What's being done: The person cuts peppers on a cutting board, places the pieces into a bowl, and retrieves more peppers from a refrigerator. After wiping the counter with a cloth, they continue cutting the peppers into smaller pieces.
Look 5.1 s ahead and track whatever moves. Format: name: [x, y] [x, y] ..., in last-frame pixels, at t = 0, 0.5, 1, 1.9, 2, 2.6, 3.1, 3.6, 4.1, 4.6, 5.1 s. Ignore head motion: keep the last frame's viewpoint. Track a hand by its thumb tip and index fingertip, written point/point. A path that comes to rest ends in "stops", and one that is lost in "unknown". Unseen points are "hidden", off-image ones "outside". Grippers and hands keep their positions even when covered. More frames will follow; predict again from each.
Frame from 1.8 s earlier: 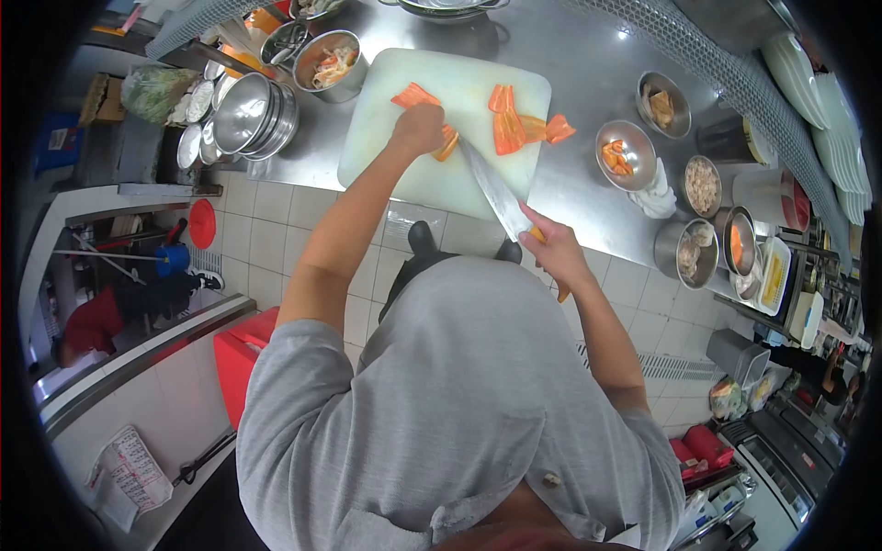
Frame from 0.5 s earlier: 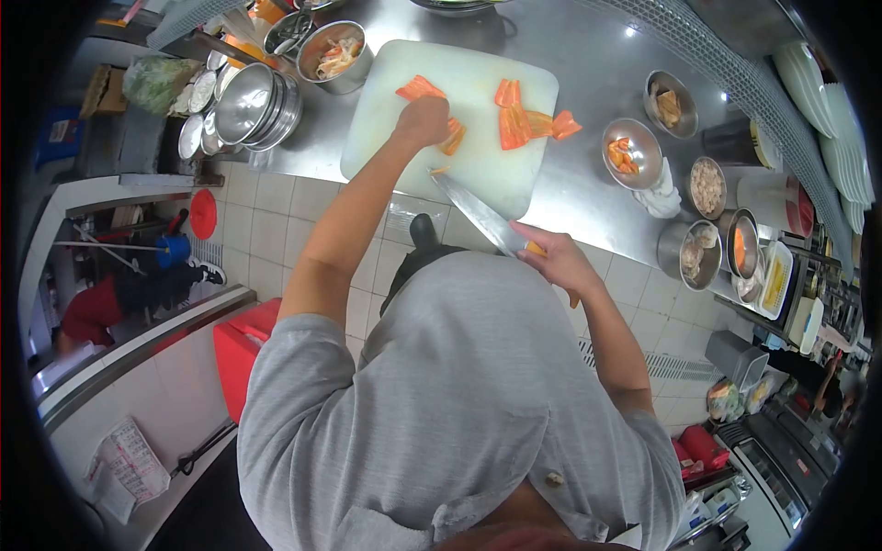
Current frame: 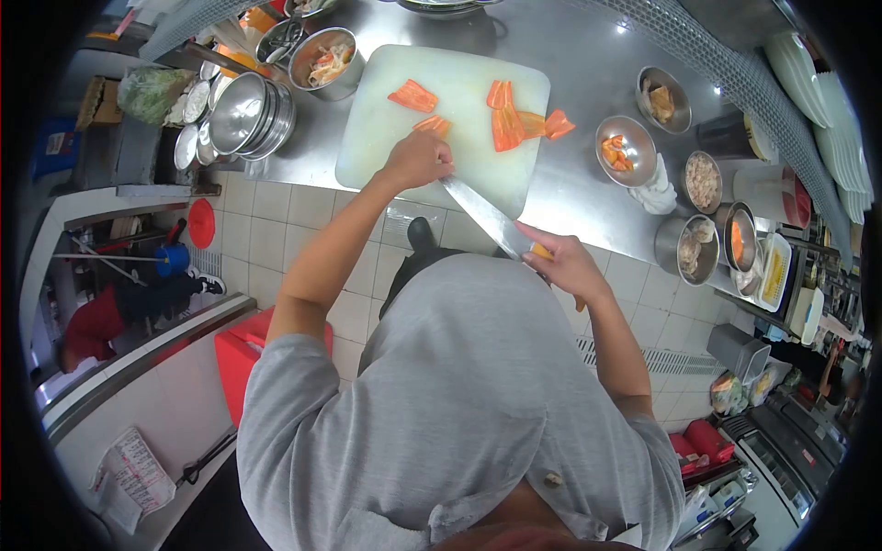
chef's knife with yellow handle: [502, 229] [507, 226] [523, 224] [499, 197] [499, 198] [494, 200] [495, 199] [510, 229] [515, 211] [528, 205] [521, 199]
yellow-orange ribbed pepper piece: [433, 128] [433, 128] [447, 126] [451, 151] [452, 151] [455, 151] [454, 151] [456, 145] [452, 147] [457, 146] [460, 146]
left hand: [449, 171]/[443, 166] [343, 64]/[330, 58] [442, 119]/[429, 107] [442, 145]/[435, 138] [445, 144]/[436, 138] [444, 146]/[437, 142] [441, 143]/[438, 141] [439, 131]/[430, 130] [406, 112]/[399, 117] [458, 140]/[431, 121] [452, 134]/[449, 127]
right hand: [526, 260]/[518, 228] [533, 261]/[527, 227] [543, 261]/[544, 227] [514, 235]/[517, 201] [514, 235]/[517, 203] [510, 236]/[511, 204] [517, 235]/[515, 202] [533, 265]/[529, 231] [536, 255]/[537, 219] [544, 243]/[548, 210] [536, 235]/[539, 202]

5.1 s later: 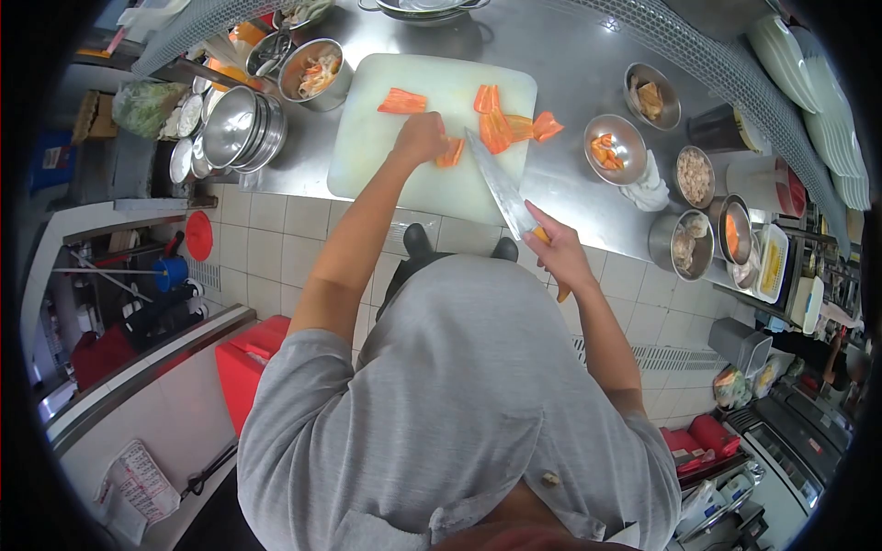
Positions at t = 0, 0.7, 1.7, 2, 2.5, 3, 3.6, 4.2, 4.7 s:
chef's knife with yellow handle: [510, 202] [506, 201] [510, 210] [509, 212] [509, 224] [504, 238] [504, 225] [571, 215] [573, 222]
orange-red flat pepper piece: [402, 102] [402, 102] [402, 102] [402, 102] [402, 102] [402, 102] [402, 102] [409, 103] [461, 103]
left hand: [440, 140]/[437, 133] [441, 138]/[438, 132] [448, 139]/[439, 132] [450, 141]/[439, 134] [444, 139]/[440, 133] [438, 125]/[425, 117] [374, 114]/[367, 114] [397, 120]/[395, 88] [473, 100]/[457, 86]
right hand: [526, 237]/[528, 204] [523, 235]/[524, 204] [528, 244]/[527, 211] [529, 247]/[527, 214] [527, 257]/[524, 224] [532, 274]/[526, 242] [533, 266]/[528, 229] [570, 259]/[580, 235] [572, 263]/[579, 238]

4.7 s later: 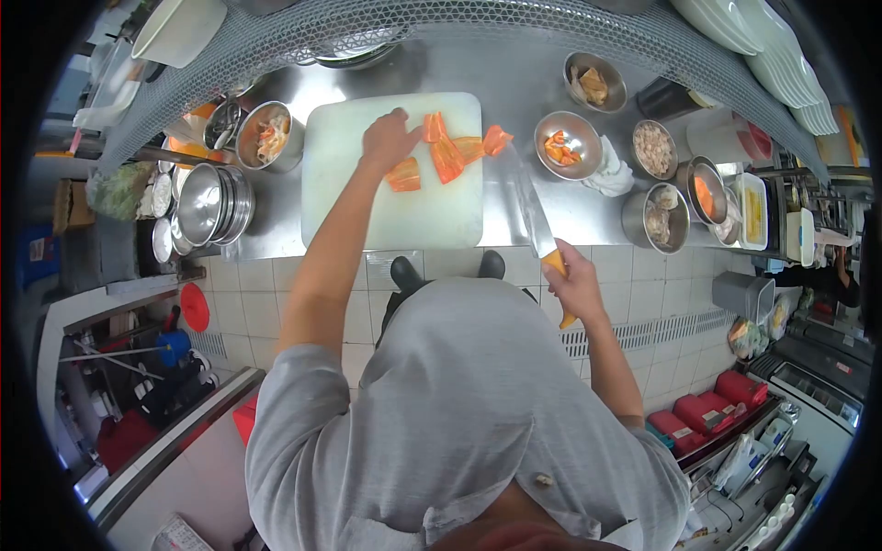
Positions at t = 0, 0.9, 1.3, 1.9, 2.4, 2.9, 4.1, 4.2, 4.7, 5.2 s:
chef's knife with yellow handle: [539, 229] [546, 225] [535, 204] [546, 223] [515, 214] [453, 244] [431, 206] [434, 210] [429, 208] [418, 223]
orange-red flat pepper piece: [409, 138] [382, 143] stops
large red-orange pepper piece: [446, 160] [446, 160] [446, 160] [447, 164] [447, 168] [347, 207] [386, 211] [390, 214] [398, 218] [400, 218]
small red-orange pepper piece: [496, 141] [496, 141] [497, 141] [415, 134] [348, 135] stops
left hand: [420, 132]/[402, 121] [598, 456]/[673, 438] [607, 437]/[661, 396] [500, 135]/[496, 137] [441, 155]/[449, 149] [331, 202]/[346, 191] [384, 218]/[380, 211] [386, 220]/[381, 212] [397, 221]/[386, 211] [396, 217]/[386, 210]
right hand: [546, 268]/[549, 242] [554, 266]/[560, 241] [543, 243]/[546, 216] [553, 262]/[559, 243] [529, 250]/[533, 227] [493, 270]/[480, 246] [462, 241]/[445, 201] [464, 245]/[446, 206] [474, 250]/[449, 214] [464, 263]/[438, 230]

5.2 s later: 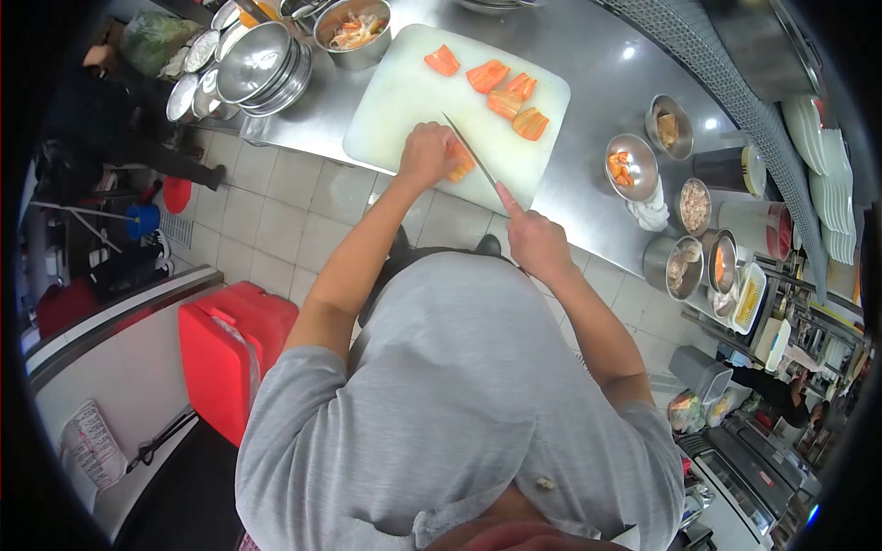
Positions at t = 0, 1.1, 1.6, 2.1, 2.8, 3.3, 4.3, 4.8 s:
chef's knife with yellow handle: [485, 171] [481, 156] [482, 170] [479, 167] [474, 162] [474, 167] [466, 156] [466, 153]
right hand: [513, 228]/[503, 186] [512, 214]/[496, 170] [517, 231]/[501, 187] [510, 225]/[497, 183] [513, 217]/[493, 173] [513, 227]/[494, 182] [503, 209]/[485, 167] [498, 209]/[485, 167]

